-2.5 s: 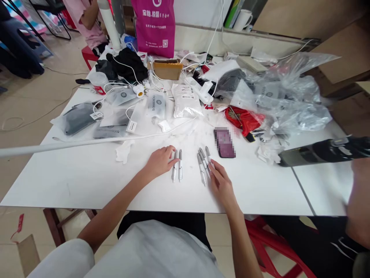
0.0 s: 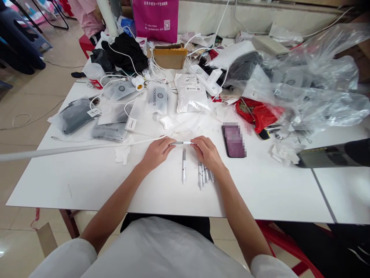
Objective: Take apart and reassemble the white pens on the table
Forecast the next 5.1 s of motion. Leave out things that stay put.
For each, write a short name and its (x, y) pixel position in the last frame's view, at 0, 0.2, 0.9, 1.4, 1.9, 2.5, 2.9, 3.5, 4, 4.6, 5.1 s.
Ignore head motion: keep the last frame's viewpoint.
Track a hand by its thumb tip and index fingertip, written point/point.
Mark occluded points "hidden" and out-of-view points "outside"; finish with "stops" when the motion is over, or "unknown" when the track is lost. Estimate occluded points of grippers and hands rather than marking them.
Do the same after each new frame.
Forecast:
left hand: (177, 148)/(176, 142) (175, 145)/(172, 147) (175, 146)/(177, 146) (168, 143)/(176, 139) (176, 146)/(175, 144) (177, 148)/(177, 146) (174, 144)/(175, 144) (181, 152)/(186, 147) (180, 150)/(186, 148) stops
right hand: (193, 146)/(189, 143) (193, 147)/(190, 146) (190, 147)/(186, 143) (196, 143)/(193, 142) (193, 145)/(190, 143) (189, 147)/(186, 144) (194, 145)/(191, 141) (188, 149)/(194, 140) (194, 149)/(202, 138) stops

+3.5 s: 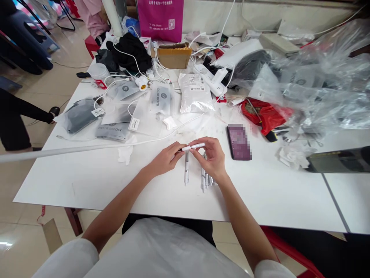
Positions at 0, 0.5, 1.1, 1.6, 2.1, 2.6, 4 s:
white pen with grey grip: (191, 148) (195, 146) (195, 147) (195, 146) (195, 146) (199, 145) (190, 146)
right hand: (192, 151)/(198, 141) (198, 151)/(206, 139) (196, 152)/(209, 141) (197, 152)/(208, 141) (197, 151)/(209, 142) (208, 146)/(223, 137) (197, 147)/(195, 145)

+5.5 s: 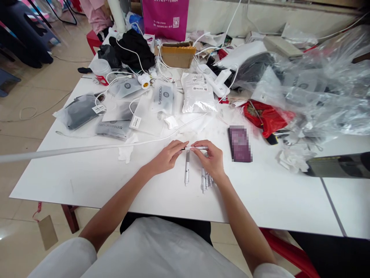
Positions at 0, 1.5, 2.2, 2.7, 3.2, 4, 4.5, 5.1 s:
white pen with grey grip: (194, 148) (188, 151) (188, 147) (190, 147) (189, 147) (190, 149) (227, 141) (233, 144)
white pen with grey grip: (187, 168) (187, 168) (187, 168) (187, 168) (187, 168) (187, 168) (187, 168) (174, 164)
left hand: (182, 152)/(192, 144) (183, 152)/(186, 150) (183, 148)/(181, 141) (181, 145)/(181, 143) (181, 145)/(179, 144) (180, 146)/(181, 145) (192, 167)/(192, 163) (180, 158)/(181, 156)
right hand: (191, 149)/(193, 147) (190, 154)/(188, 152) (192, 150)/(190, 149) (193, 150)/(190, 149) (193, 150)/(190, 149) (192, 150)/(190, 152) (248, 129)/(236, 139) (261, 133)/(246, 148)

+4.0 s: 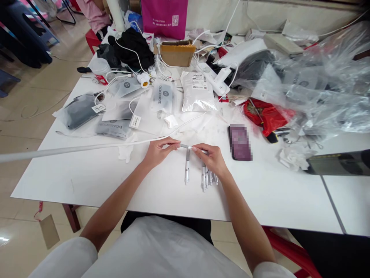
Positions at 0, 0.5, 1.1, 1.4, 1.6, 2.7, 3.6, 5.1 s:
white pen with grey grip: (190, 148) (227, 139) (233, 143) (242, 141) (246, 159) hidden hidden hidden
white pen with grey grip: (187, 167) (187, 167) (174, 163) (174, 163) (177, 160) (186, 147) (186, 148) (189, 141)
left hand: (181, 145)/(181, 144) (192, 166)/(192, 161) (180, 157)/(181, 155) (180, 159)/(183, 153) (182, 152)/(185, 145) (179, 144)/(177, 144) (184, 148)/(182, 144) (176, 143)/(178, 142)
right hand: (192, 148)/(191, 151) (248, 128)/(237, 138) (261, 132)/(246, 147) (273, 133)/(250, 146) (281, 158)/(256, 156) (190, 146)/(187, 146) (189, 149)/(187, 148) (198, 143)/(194, 142)

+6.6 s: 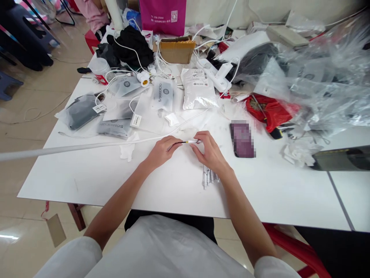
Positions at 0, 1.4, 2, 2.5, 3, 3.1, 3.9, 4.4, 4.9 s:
white pen with grey grip: (190, 141) (222, 131) (203, 140) (198, 141) (195, 143) (195, 143) (209, 141) (195, 145) (203, 143)
left hand: (181, 145)/(184, 143) (187, 147)/(190, 148) (186, 146)/(188, 147) (187, 146)/(188, 147) (187, 147)/(189, 148) stops
right hand: (192, 146)/(191, 138) (229, 131)/(240, 122) (207, 136)/(205, 137) (202, 139)/(200, 138) (198, 140)/(196, 140) (197, 142)/(194, 142) (226, 132)/(221, 133) (198, 142)/(201, 143) (213, 134)/(214, 138)

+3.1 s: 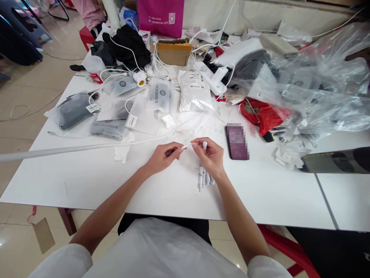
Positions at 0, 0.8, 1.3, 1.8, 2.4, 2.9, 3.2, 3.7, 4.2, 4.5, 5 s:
white pen with grey grip: (191, 146) (205, 144) (191, 148) (198, 146) (195, 148) (196, 149) (193, 151) (189, 150) (190, 150) (208, 145) (191, 148)
right hand: (193, 144)/(190, 144) (221, 136)/(217, 136) (194, 145)/(197, 146) (209, 137)/(209, 141) (198, 141)/(204, 144) (197, 146)/(206, 149) (194, 148)/(203, 151) (189, 149)/(196, 150) (191, 149)/(199, 150) (213, 139)/(219, 144) (198, 145)/(199, 146)

